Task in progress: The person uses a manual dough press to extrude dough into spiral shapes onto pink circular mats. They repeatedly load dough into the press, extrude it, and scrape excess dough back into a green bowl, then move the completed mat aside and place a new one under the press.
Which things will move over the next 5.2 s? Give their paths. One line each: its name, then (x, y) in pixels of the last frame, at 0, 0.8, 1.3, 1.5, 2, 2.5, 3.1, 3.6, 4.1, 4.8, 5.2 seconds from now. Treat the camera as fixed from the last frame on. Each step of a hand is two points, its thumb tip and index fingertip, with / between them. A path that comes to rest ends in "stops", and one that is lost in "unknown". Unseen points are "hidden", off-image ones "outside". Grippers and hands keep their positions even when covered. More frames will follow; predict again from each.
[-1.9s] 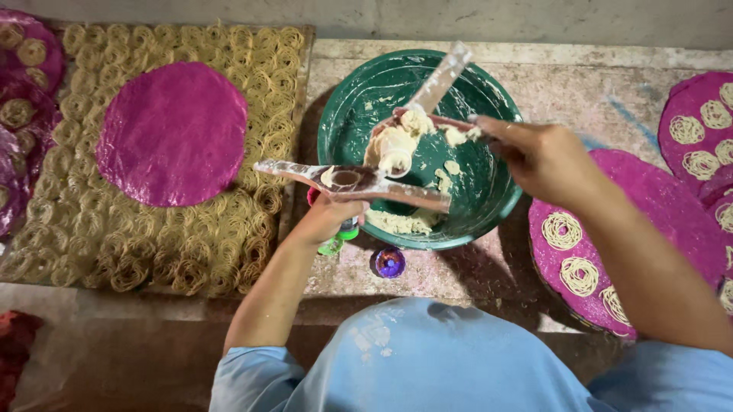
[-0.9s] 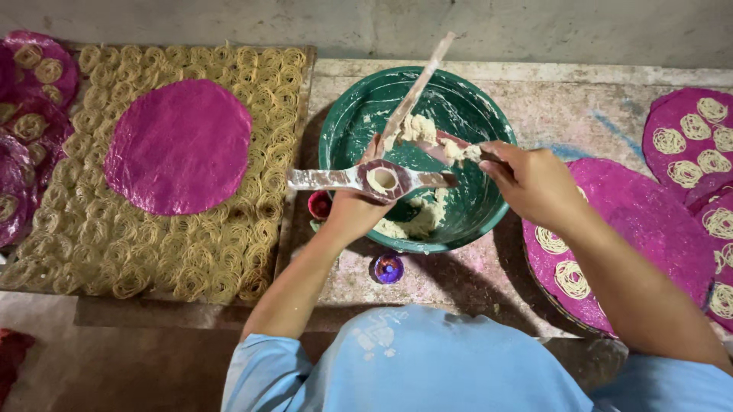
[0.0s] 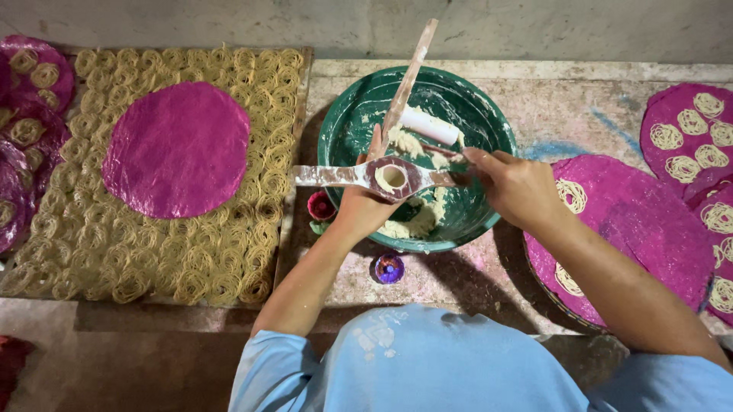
wooden dough press: (389, 174) (389, 177) (380, 186) (384, 188) (359, 191) (368, 208) (362, 196) (340, 163) (390, 189) (372, 180) (366, 168)
flat wooden spatula: (441, 151) (442, 148) (448, 146) (438, 161) (444, 190) (427, 240) (400, 248) (440, 199) (411, 205) (419, 176) (420, 176)
left hand: (416, 193)/(373, 127) (413, 196)/(376, 127) (393, 215)/(388, 183) (397, 216)/(391, 175) (381, 188)/(371, 169) (385, 202)/(370, 176) (383, 192)/(362, 169) (360, 171)/(353, 156) (385, 170)/(406, 157) (390, 196)/(383, 146) (380, 181)/(373, 148)
right hand: (484, 177)/(468, 150) (481, 170)/(477, 150) (496, 163)/(490, 148) (482, 171)/(476, 156) (478, 198)/(473, 193) (468, 265)/(476, 268) (415, 259)/(405, 242) (485, 228)/(468, 210) (438, 202)/(425, 189) (488, 182)/(460, 165) (476, 193)/(464, 186)

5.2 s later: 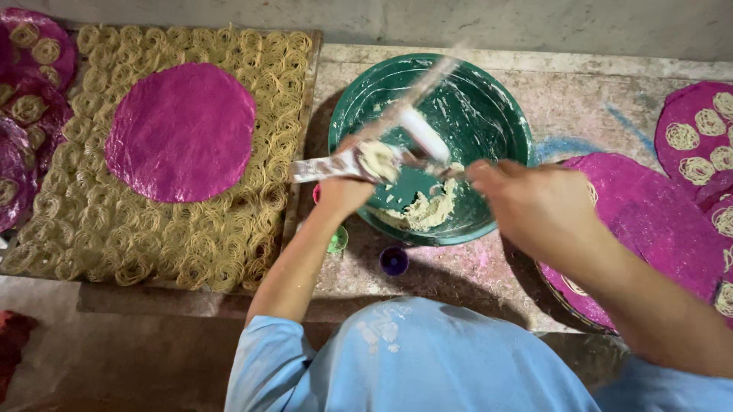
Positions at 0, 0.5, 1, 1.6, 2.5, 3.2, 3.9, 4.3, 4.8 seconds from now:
wooden dough press: (376, 157) (382, 135) (336, 110) (541, 280) outside (660, 280) (621, 251) (584, 232) (588, 227)
flat wooden spatula: (433, 167) (429, 151) (427, 209) (429, 191) stops
round pink mat on tray: (639, 231) (639, 231) (639, 231) (639, 231) (585, 243) (581, 238) (616, 239) stops
left hand: (389, 171)/(383, 137) (397, 143)/(390, 104) (361, 142)/(358, 138) (506, 297)/(516, 275) (555, 156)/(547, 146) (512, 286)/(485, 242) (564, 177)/(592, 160) (513, 164)/(529, 158) (511, 156)/(528, 154)
right hand: (490, 187)/(478, 179) (451, 188)/(443, 157) (452, 213)/(448, 199) (638, 330)/(679, 298) (721, 402)/(698, 341) (651, 355)/(639, 310) (682, 280)/(621, 304) (627, 261)/(608, 291) (632, 252)/(620, 288)

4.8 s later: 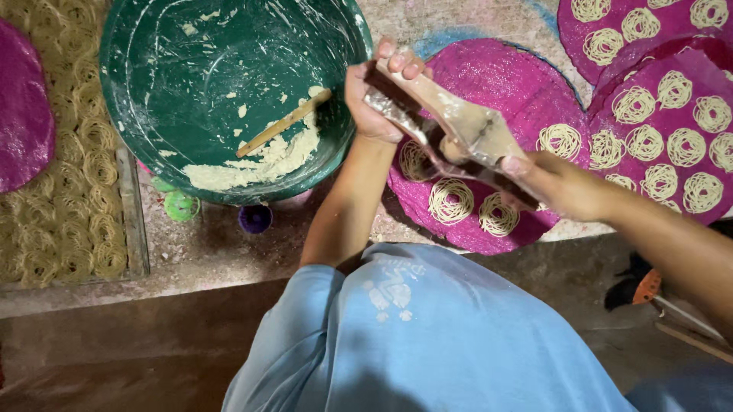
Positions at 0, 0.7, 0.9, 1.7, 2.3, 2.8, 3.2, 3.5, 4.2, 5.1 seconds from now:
wooden dough press: (464, 137) (477, 102) (508, 94) (532, 152) (547, 145) (553, 128) (563, 114) (509, 122) (490, 102) (516, 66)
left hand: (366, 61)/(383, 55) (397, 103)/(409, 96) (394, 158)/(396, 116) (455, 52)/(476, 74) (463, 47)/(486, 69) (495, 94)/(505, 131) (478, 144)/(477, 104) (413, 24)/(447, 37) (390, 10)/(421, 31) (438, 94)/(438, 74)
right hand: (512, 159)/(509, 198) (514, 136)/(500, 151) (542, 131)/(514, 147) (572, 184)/(558, 215) (587, 174)/(585, 215) (594, 160)/(583, 187) (600, 154)/(576, 185) (558, 139)/(543, 182) (526, 117)/(528, 152) (551, 98)/(541, 109)

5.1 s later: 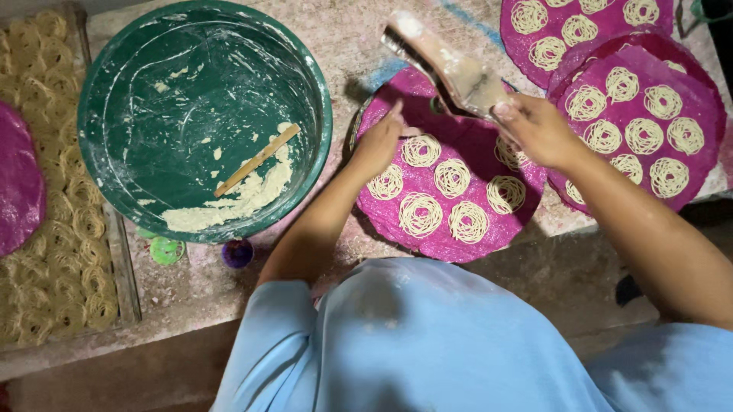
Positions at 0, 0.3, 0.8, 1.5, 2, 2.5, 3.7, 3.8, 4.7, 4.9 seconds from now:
wooden dough press: (464, 82) (491, 117) (498, 116) (517, 93) (533, 73) (451, 130) (143, 167) (156, 170) (174, 185) (134, 172)
flat wooden spatula: (257, 160) (257, 160) (257, 160) (257, 160) (257, 160) (257, 160) (258, 164) (270, 165) (286, 197) (263, 182)
left hand: (398, 117)/(398, 98) (401, 63)/(428, 61) (414, 36)/(435, 61) (438, 17)/(455, 35) (472, 64)/(476, 82) (457, 159)/(477, 126) (174, 178)/(172, 175) (181, 168)/(175, 164) (209, 172)/(155, 138) (177, 165)/(112, 128)
right hand: (500, 108)/(495, 119) (536, 132)/(525, 170) (537, 129)/(540, 163) (558, 107)/(560, 127) (561, 105)/(552, 122) (507, 186)/(531, 144) (277, 138)/(270, 133) (289, 143)/(289, 140) (300, 208)/(294, 196) (285, 185)/(287, 174)

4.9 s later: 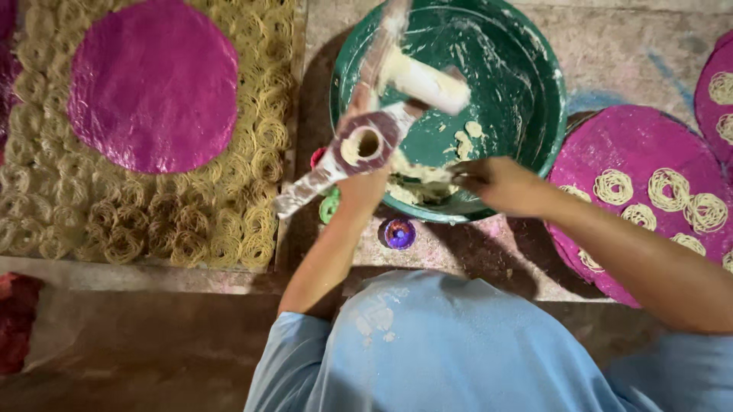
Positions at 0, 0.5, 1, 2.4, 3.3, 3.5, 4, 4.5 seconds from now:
wooden dough press: (366, 135) (423, 139) (396, 104) (495, 146) (611, 259) (647, 251) outside (684, 261)
flat wooden spatula: (431, 174) (450, 149) (454, 106) hidden (443, 169) stops
round pink mat on tray: (639, 200) (639, 200) (639, 200) (639, 200) (639, 200) (639, 200) (597, 199) (606, 206)
left hand: (404, 141)/(373, 90) (437, 160)/(444, 117) (416, 114)/(403, 84) (455, 204)/(477, 187) (586, 286)/(591, 263) (620, 270)/(619, 250) (549, 127)/(541, 110) (521, 225)/(503, 190)
right hand: (464, 185)/(456, 173) (498, 167)/(506, 164) (490, 153)/(493, 126) (575, 147)/(571, 77) (645, 296)/(669, 269) (695, 302)/(707, 241) (697, 342)/(685, 296) (660, 327)/(663, 275)

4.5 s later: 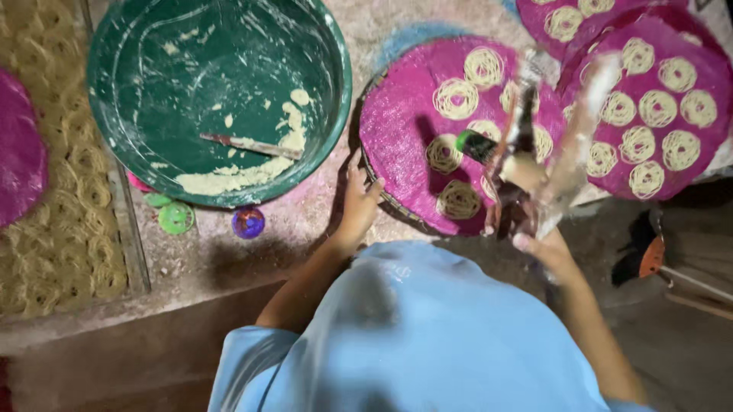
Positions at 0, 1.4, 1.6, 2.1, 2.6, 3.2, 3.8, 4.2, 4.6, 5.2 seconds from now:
wooden dough press: (533, 169) (435, 152) (451, 142) (449, 127) (491, 115) (478, 118) (434, 101) (430, 90) (446, 73) (481, 45)
left hand: (384, 178)/(364, 147) (339, 79)/(356, 87) (356, 77)/(374, 82) (379, 119)/(398, 124) (389, 199)/(406, 169) (372, 145)/(384, 129) (336, 37)/(359, 49) (327, 23)/(353, 36) (346, 11)/(372, 16) (378, 110)/(375, 82)
right hand: (519, 240)/(526, 188) (485, 169)/(485, 207) (496, 160)/(506, 198) (489, 152)/(483, 177) (536, 148)/(494, 171) (520, 146)/(498, 170) (479, 112)/(488, 151) (473, 101)/(483, 139) (489, 86)/(498, 120) (518, 78)/(502, 109)

